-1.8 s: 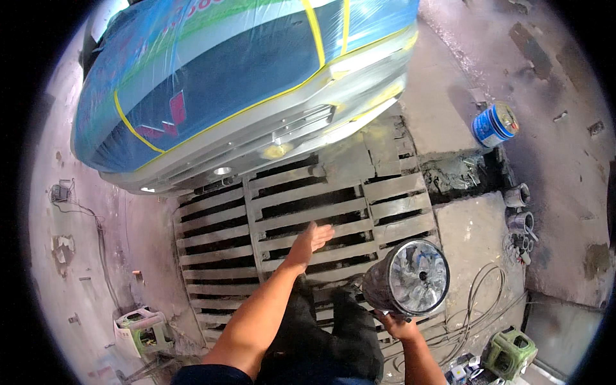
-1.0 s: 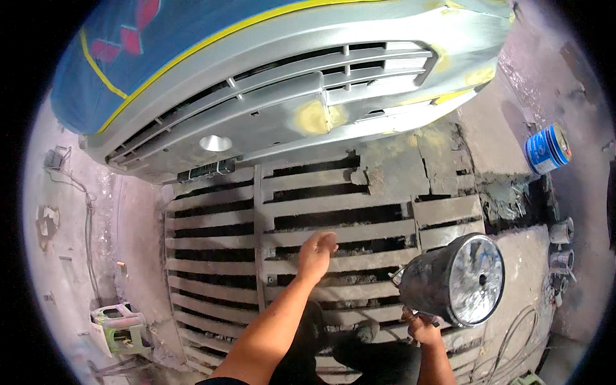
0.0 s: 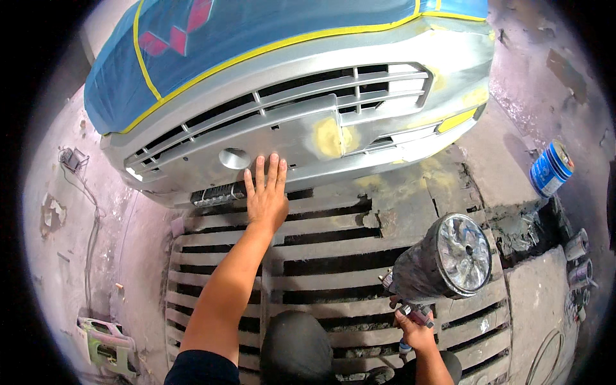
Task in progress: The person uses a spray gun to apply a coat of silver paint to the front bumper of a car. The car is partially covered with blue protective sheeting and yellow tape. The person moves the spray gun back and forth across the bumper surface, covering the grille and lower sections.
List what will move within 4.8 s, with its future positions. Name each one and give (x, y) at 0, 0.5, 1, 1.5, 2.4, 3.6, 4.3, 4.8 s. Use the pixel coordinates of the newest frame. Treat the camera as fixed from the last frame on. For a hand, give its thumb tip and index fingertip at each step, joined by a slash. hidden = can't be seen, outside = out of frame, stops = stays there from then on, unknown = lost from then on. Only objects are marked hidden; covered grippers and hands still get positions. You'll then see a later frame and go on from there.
paint spray gun with cup: (424, 274) (417, 274) (417, 265) (403, 254) (398, 262) (398, 275) (414, 272) (420, 269)
left hand: (279, 193)/(283, 161) (269, 198)/(272, 168) (281, 228)/(280, 201) (327, 316)/(320, 300) (325, 249)/(331, 249) (323, 233)/(341, 239) (320, 248)/(336, 255) (346, 308)/(343, 309)
right hand: (396, 314)/(398, 313) (390, 314)/(391, 311) (393, 304)/(395, 306) (391, 293)/(395, 291) (386, 304)/(388, 307) (388, 316)/(386, 318) (387, 316)/(388, 314) (374, 302)/(373, 304)

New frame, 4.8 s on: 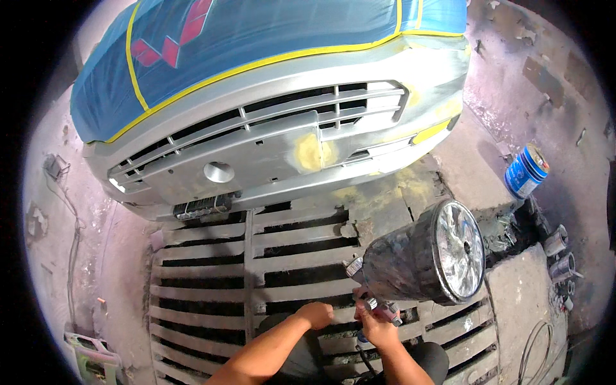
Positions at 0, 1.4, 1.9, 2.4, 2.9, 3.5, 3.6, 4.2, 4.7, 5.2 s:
paint spray gun with cup: (399, 272) (406, 269) (410, 270) (413, 269) (435, 264) (443, 262) (440, 263) (463, 257) (478, 242) (434, 240)
air hose: (367, 361) (360, 359) (362, 359) (362, 357) (365, 356) (362, 357) (363, 357) (362, 357) (360, 360) (354, 362)
right hand: (358, 306)/(356, 308) (362, 301)/(363, 294) (364, 300)/(365, 293) (365, 305)/(364, 296) (388, 294)/(387, 288) (390, 292)/(391, 281) (385, 294)/(388, 282) (404, 285)/(405, 278) (422, 277)/(421, 270) (386, 289)/(383, 282)

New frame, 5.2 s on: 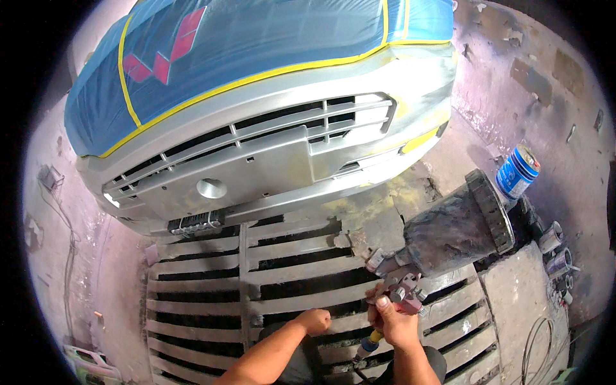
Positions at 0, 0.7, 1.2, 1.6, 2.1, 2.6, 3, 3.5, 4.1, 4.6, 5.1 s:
paint spray gun with cup: (425, 248) (442, 243) (457, 221) (443, 234) (456, 244) (435, 260) (454, 259) (449, 263) (467, 229) (463, 236) (498, 228)
air hose: (352, 370) (373, 371) (380, 369) (379, 371) (383, 366) (383, 361) (390, 361) (401, 362) (406, 351) (406, 346) (410, 330)
right hand: (380, 298)/(377, 291) (403, 286)/(398, 284) (426, 264)/(415, 263) (418, 275)/(410, 275) (420, 281)/(413, 275) (399, 291)/(394, 290) (434, 292)/(422, 281) (432, 297)/(416, 286) (431, 266)/(427, 267) (427, 267)/(421, 266) (467, 247)/(461, 245)

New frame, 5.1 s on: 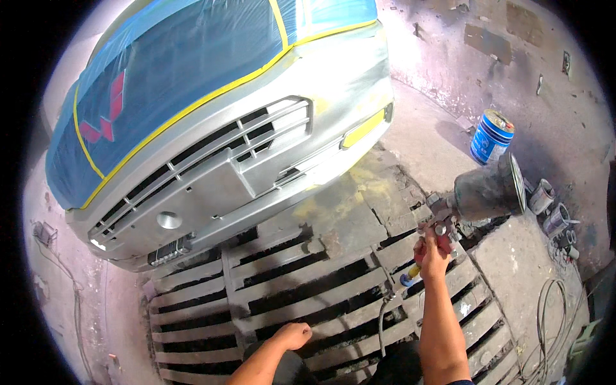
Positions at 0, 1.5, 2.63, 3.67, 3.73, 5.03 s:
paint spray gun with cup: (462, 202) (431, 226) (466, 182) (492, 89) (503, 76) outside
air hose: (381, 327) (402, 338) (409, 299) outside (412, 382) (383, 383)
left hand: (311, 333)/(307, 332) outside outside outside outside outside
right hand: (429, 230)/(424, 229) (386, 269)/(385, 262) (419, 221)/(413, 223) (468, 152)/(462, 167) (492, 127)/(486, 139) outside

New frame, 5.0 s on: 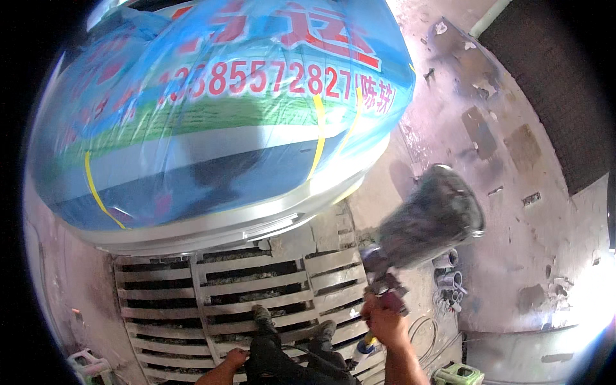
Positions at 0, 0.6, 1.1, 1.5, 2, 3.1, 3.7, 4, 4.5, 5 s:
paint spray gun with cup: (402, 245) (464, 249) (426, 247) (429, 232) (469, 187) (437, 205) (451, 210) (424, 214) (438, 210) (432, 225)
air hose: (308, 354) (321, 353) (345, 347) (368, 340) (379, 306) (373, 293) (360, 297) (355, 301) (359, 298) (347, 304)
left hand: (248, 352)/(245, 355) (243, 351)/(240, 353) (258, 351)/(255, 352) (292, 360)/(284, 357) (298, 348)/(295, 345) (356, 347)/(345, 351) (382, 345)/(367, 346) (391, 343)/(369, 346) (389, 341)/(375, 347) (379, 350)/(372, 356)
right hand: (369, 296)/(366, 305) (441, 287)/(425, 282) (415, 284)/(405, 287) (425, 271)/(413, 269) (452, 215)/(447, 222) (428, 228)/(424, 227) (434, 222)/(428, 217) (411, 235)/(405, 232) (419, 224)/(415, 221) (413, 235)/(410, 231)

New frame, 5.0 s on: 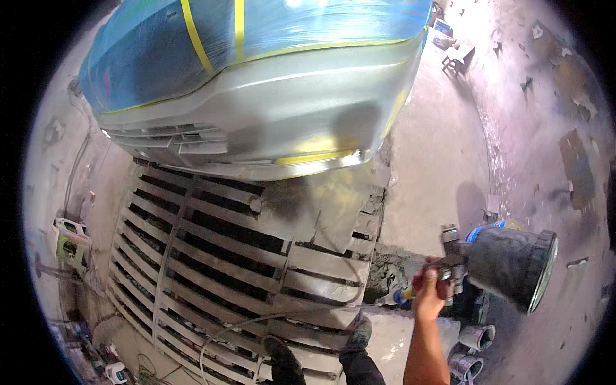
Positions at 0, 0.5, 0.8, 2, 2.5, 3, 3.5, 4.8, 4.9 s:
paint spray gun with cup: (474, 267) (359, 287) (433, 290) (370, 269) (405, 280) (429, 267) (380, 280) (385, 256) (387, 259)
air hose: (269, 317) (249, 319) (258, 316) (256, 309) (262, 308) (275, 307) (261, 310) (273, 292) (267, 288)
left hand: outside outside outside outside outside/(256, 384) (263, 384)/(258, 382) (264, 376)/(255, 368) (290, 327)/(289, 323) (290, 327)/(290, 323)
right hand: (428, 269)/(429, 261) (324, 296)/(325, 282) (382, 285)/(384, 278) (326, 282)/(326, 277) (368, 276)/(367, 268) (394, 266)/(386, 263) (338, 288)/(336, 284) (346, 250)/(339, 251) (356, 254)/(350, 255)

